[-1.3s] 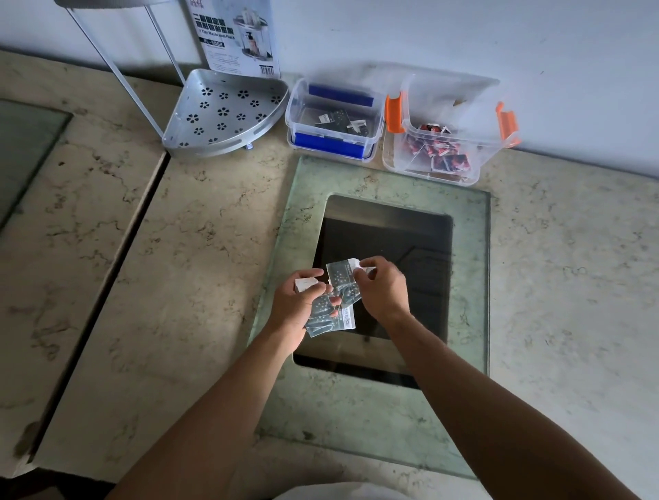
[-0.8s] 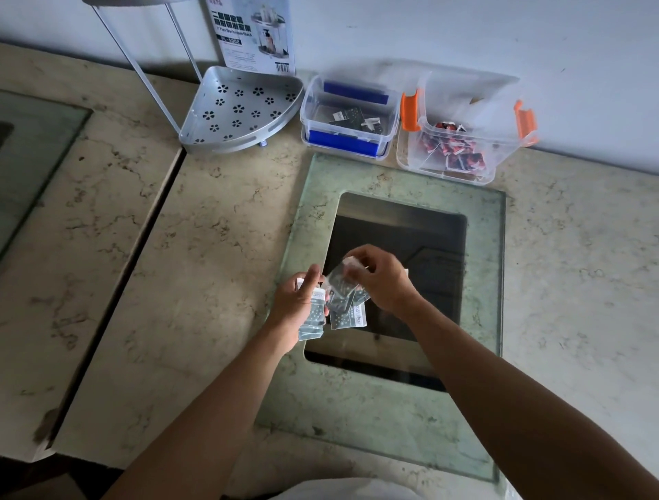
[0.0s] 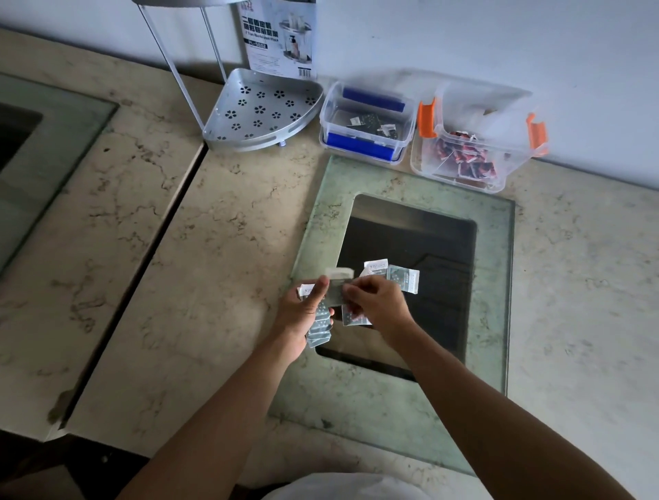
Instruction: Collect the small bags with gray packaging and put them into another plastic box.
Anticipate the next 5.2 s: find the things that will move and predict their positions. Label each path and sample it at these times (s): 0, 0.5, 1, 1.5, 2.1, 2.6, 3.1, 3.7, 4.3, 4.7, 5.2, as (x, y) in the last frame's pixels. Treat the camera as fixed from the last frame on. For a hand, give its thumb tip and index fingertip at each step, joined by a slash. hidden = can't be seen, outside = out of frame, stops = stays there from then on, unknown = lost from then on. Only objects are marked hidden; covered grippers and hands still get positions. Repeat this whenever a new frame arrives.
bunch of small gray packets: (318, 320) (323, 317) (353, 322) (357, 311) (352, 312) (344, 308) (348, 309) (346, 309) (374, 291) (371, 279) (383, 170)
small gray packet with white label: (354, 315) (360, 323) (372, 308) hidden hidden hidden hidden hidden hidden hidden hidden
small gray packet with white label: (403, 278) (403, 278) (403, 278) (397, 281) (366, 295) hidden hidden hidden hidden hidden hidden
small gray packet with white label: hidden (371, 285) (371, 285) (371, 285) hidden hidden (377, 276) (347, 295) hidden hidden hidden
left hand: (334, 280)/(330, 290) (342, 298)/(335, 289) (383, 294)/(377, 303) (369, 311)/(377, 285) (366, 280)/(366, 284) (355, 273)/(353, 278) (361, 285)/(359, 276) (354, 270)/(354, 270) (385, 272)/(376, 266) (373, 252)/(370, 250) (379, 160)/(380, 139)
right hand: (346, 290)/(347, 292) (360, 324)/(366, 307) (364, 293)/(367, 266) (403, 284)/(409, 270) (367, 282)/(365, 248) (379, 278)/(385, 278) (379, 279)/(393, 275) (353, 287)/(359, 279) (390, 262)/(357, 269) (367, 274)/(352, 268) (379, 171)/(379, 163)

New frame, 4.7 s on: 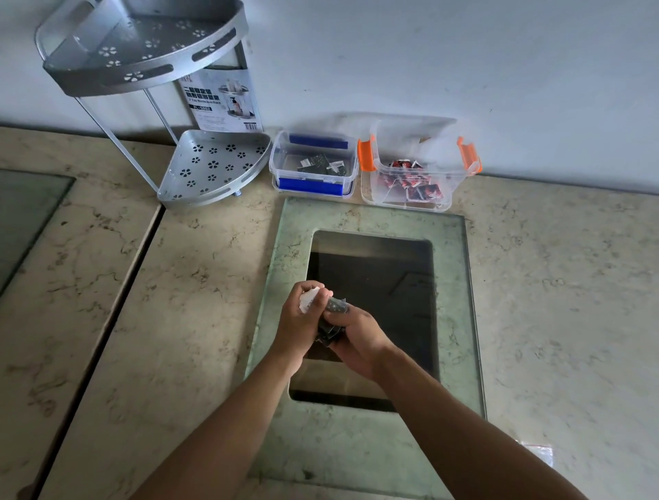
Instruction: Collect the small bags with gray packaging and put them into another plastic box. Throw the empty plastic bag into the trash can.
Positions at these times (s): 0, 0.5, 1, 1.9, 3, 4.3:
bunch of small gray packets: (329, 318) (327, 210) (323, 150) (321, 150) (368, 201) hidden
empty clear plastic zip bag: (536, 457) (536, 457) (536, 457) (536, 457) (536, 457) outside
left hand: (328, 290)/(327, 288) (321, 203)/(320, 183) (320, 154)/(315, 144) (306, 150)/(313, 146) (481, 352)/(479, 341) outside
right hand: (326, 312)/(313, 308) (325, 212)/(325, 204) (321, 155)/(319, 152) (339, 156)/(328, 154) (541, 383)/(549, 366) outside

